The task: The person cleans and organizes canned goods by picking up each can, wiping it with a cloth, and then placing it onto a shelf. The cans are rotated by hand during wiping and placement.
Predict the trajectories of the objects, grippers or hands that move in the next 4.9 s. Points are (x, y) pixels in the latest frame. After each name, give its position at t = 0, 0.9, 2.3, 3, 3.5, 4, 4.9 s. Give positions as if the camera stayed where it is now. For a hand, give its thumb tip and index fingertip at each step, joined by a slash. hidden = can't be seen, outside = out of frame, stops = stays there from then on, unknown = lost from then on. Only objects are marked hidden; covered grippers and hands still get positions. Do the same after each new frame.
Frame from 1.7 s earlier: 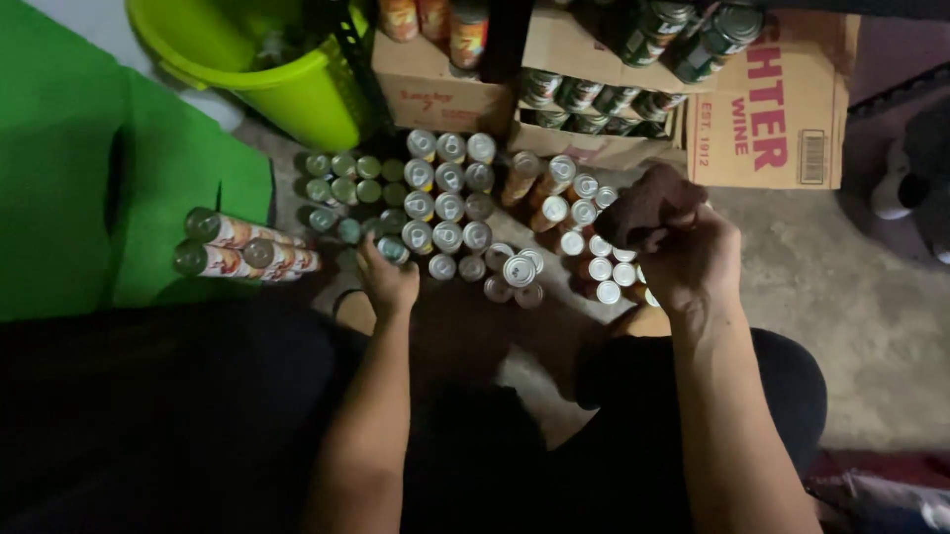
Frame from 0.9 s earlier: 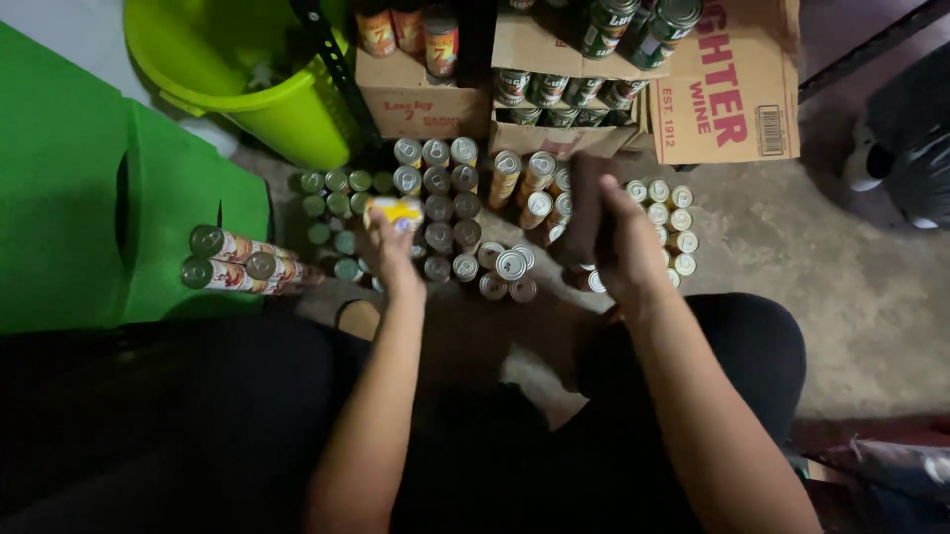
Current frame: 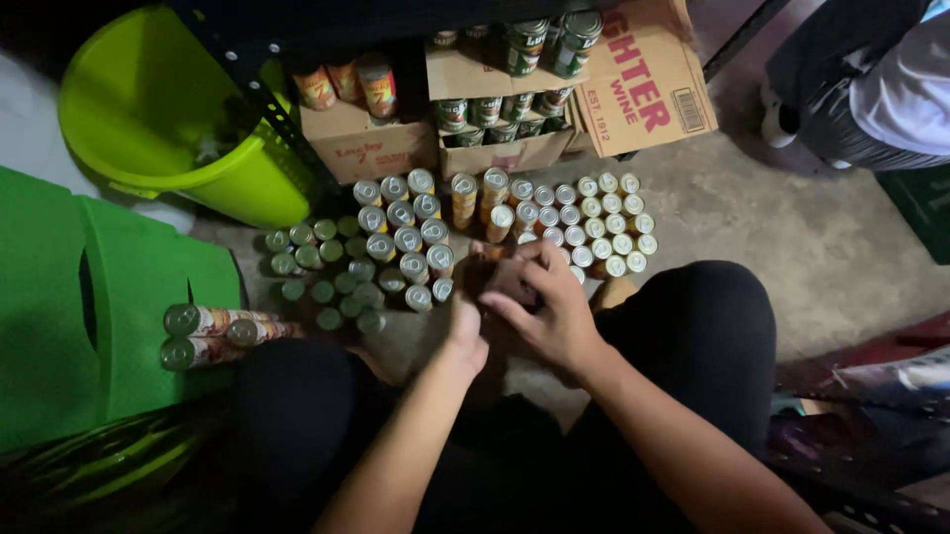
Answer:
yellow-labeled can: (484, 267) (465, 279) (445, 275) (453, 290) (414, 249) (418, 248) (418, 241)
dark brown cloth: (511, 282) (472, 276) (471, 254) (445, 259) (479, 284) (468, 279) (470, 285)
left hand: (475, 258)/(504, 252) (427, 251)/(479, 242) (402, 242)/(453, 253) (421, 263)/(435, 246) (378, 240)/(415, 230) (404, 248)/(424, 235) (411, 242)/(406, 223)
right hand: (497, 289)/(516, 277) (474, 286)/(477, 271) (459, 257)/(478, 260) (457, 277)/(466, 268) (481, 258)/(476, 243) (457, 288)/(464, 261) (455, 288)/(460, 275)

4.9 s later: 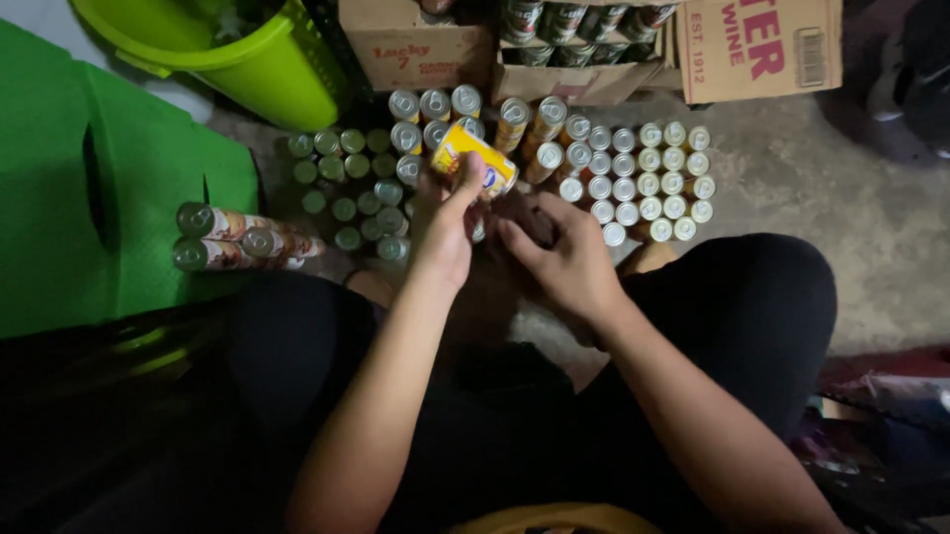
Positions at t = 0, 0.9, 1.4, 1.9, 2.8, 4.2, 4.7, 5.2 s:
yellow-labeled can: (473, 162) (485, 202) (486, 202) (487, 205) (384, 184) (422, 167) (452, 169) hidden
dark brown cloth: (528, 223) (545, 199) (544, 198) (538, 209) (452, 163) (441, 132) stops
left hand: (470, 161)/(465, 138) (491, 226)/(501, 171) (492, 223)/(504, 174) (490, 226)/(498, 178) (387, 177)/(369, 166) (425, 181)/(410, 166) (446, 176)/(432, 152) outside
right hand: (512, 224)/(519, 210) (534, 214)/(533, 184) (528, 209)/(553, 197) (523, 219)/(547, 215) (474, 180)/(488, 144) (492, 236)/(489, 194) (486, 224)/(485, 182) (495, 232)/(500, 176)

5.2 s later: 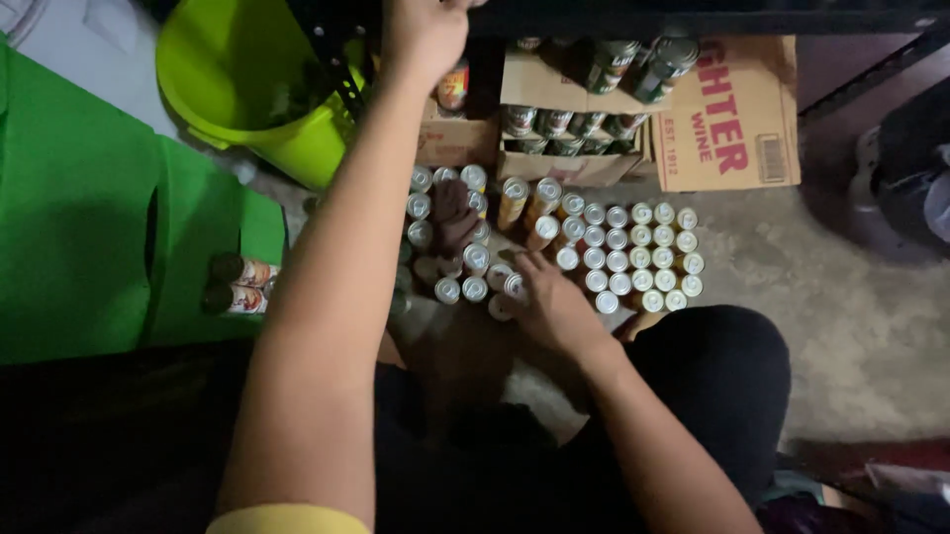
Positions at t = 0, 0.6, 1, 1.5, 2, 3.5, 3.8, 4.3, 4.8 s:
white and yellow labeled can: hidden hidden hidden hidden hidden (340, 370) (241, 352) (525, 300) (526, 294)
dark brown cloth: (453, 214) (453, 214) (453, 214) (447, 216) (461, 220) (533, 305) (586, 304) (604, 351) (536, 355)
left hand: outside (336, 111)/(340, 104) (293, 217)/(298, 203) (280, 295)/(271, 280) (379, 329)/(368, 319) (322, 372)/(323, 357) (168, 382)/(232, 320) (498, 275)/(549, 267) (495, 279)/(544, 285)
right hand: (500, 302)/(507, 253) (499, 313)/(495, 279) (493, 237)/(517, 207) (466, 231)/(503, 198) (511, 243)/(517, 211) (616, 278)/(589, 243) (607, 280)/(600, 269) (597, 298)/(597, 285) (522, 353)/(523, 327)

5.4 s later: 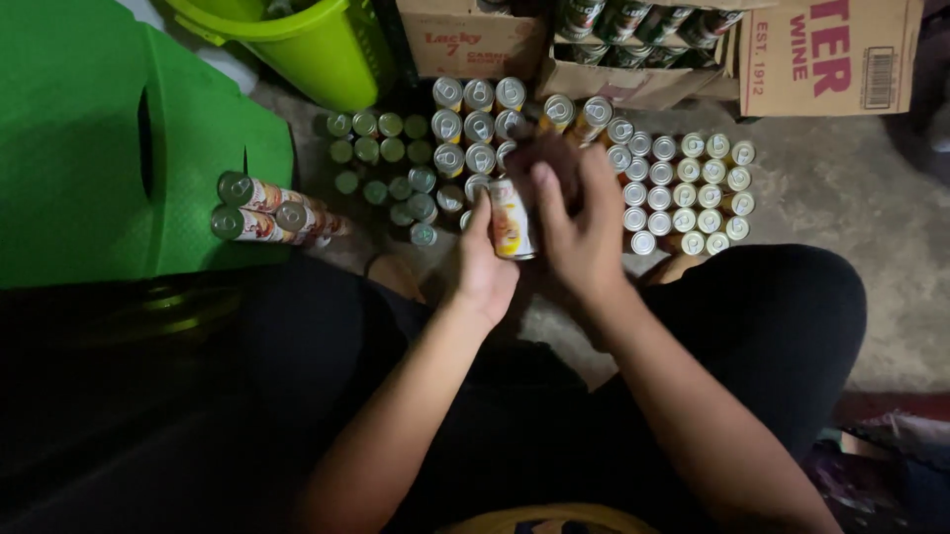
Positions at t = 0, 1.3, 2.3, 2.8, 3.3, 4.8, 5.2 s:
white and yellow labeled can: (512, 218) (513, 212) (495, 179) (500, 180) (494, 180) (525, 213) (534, 215)
dark brown cloth: (543, 171) (545, 214) (548, 216) (550, 218) (563, 229) (582, 219) (581, 231)
left hand: (477, 192)/(511, 183) (484, 180)/(529, 184) (475, 179)/(488, 163) (483, 180)/(496, 164) (519, 205)/(488, 149) (524, 236)/(541, 179) (524, 238)/(543, 185)
right hand: (531, 187)/(541, 158) (532, 218)/(548, 199) (536, 223)/(553, 207) (534, 231)/(548, 214) (547, 243)/(559, 213) (563, 230)/(563, 200) (556, 234)/(561, 208)

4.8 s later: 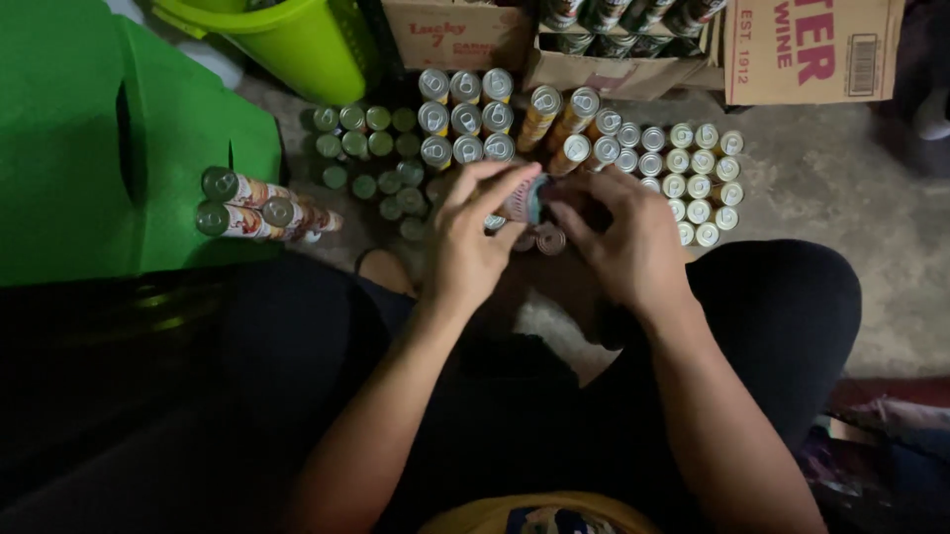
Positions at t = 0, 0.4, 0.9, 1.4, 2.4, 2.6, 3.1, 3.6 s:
white and yellow labeled can: (518, 199) (527, 201) (504, 181) (545, 197) (550, 186) (566, 185) (592, 168) outside
dark brown cloth: (576, 205) (575, 217) (607, 193) (602, 236) (626, 232) (638, 231) (709, 222) outside
left hand: (517, 223)/(533, 163) (517, 225)/(536, 170) (524, 194)/(499, 154) (512, 172)/(546, 148) (552, 206)/(556, 189) (563, 205)/(559, 178) (577, 229)/(574, 149) outside
right hand: (557, 216)/(557, 185) (550, 220)/(555, 193) (569, 183)/(604, 167) (578, 206)/(579, 181) (588, 239)/(599, 197) (596, 241)/(611, 196) (675, 227)/(694, 154) outside

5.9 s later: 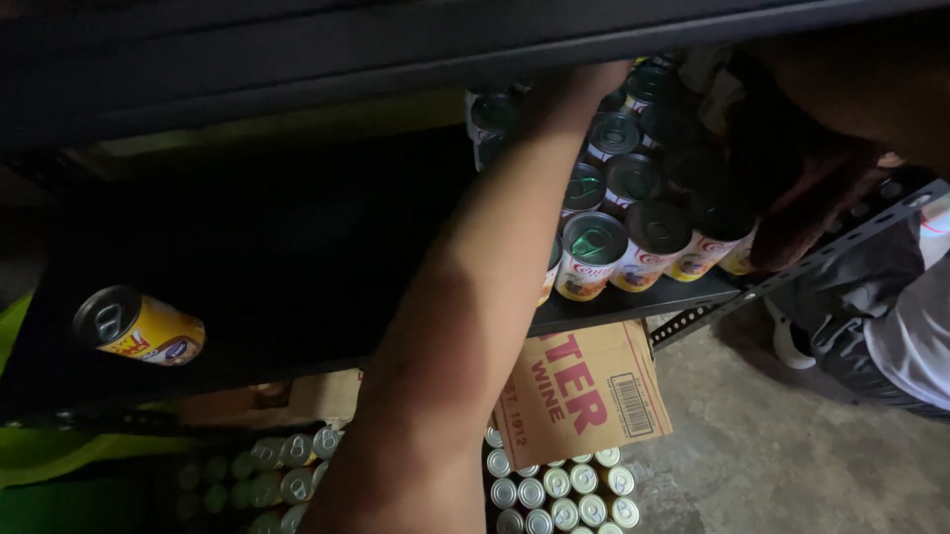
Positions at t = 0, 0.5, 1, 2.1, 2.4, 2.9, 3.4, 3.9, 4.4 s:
left hand: (637, 27)/(631, 5) (629, 47)/(622, 18) (657, 33)/(640, 9) outside outside outside outside outside outside

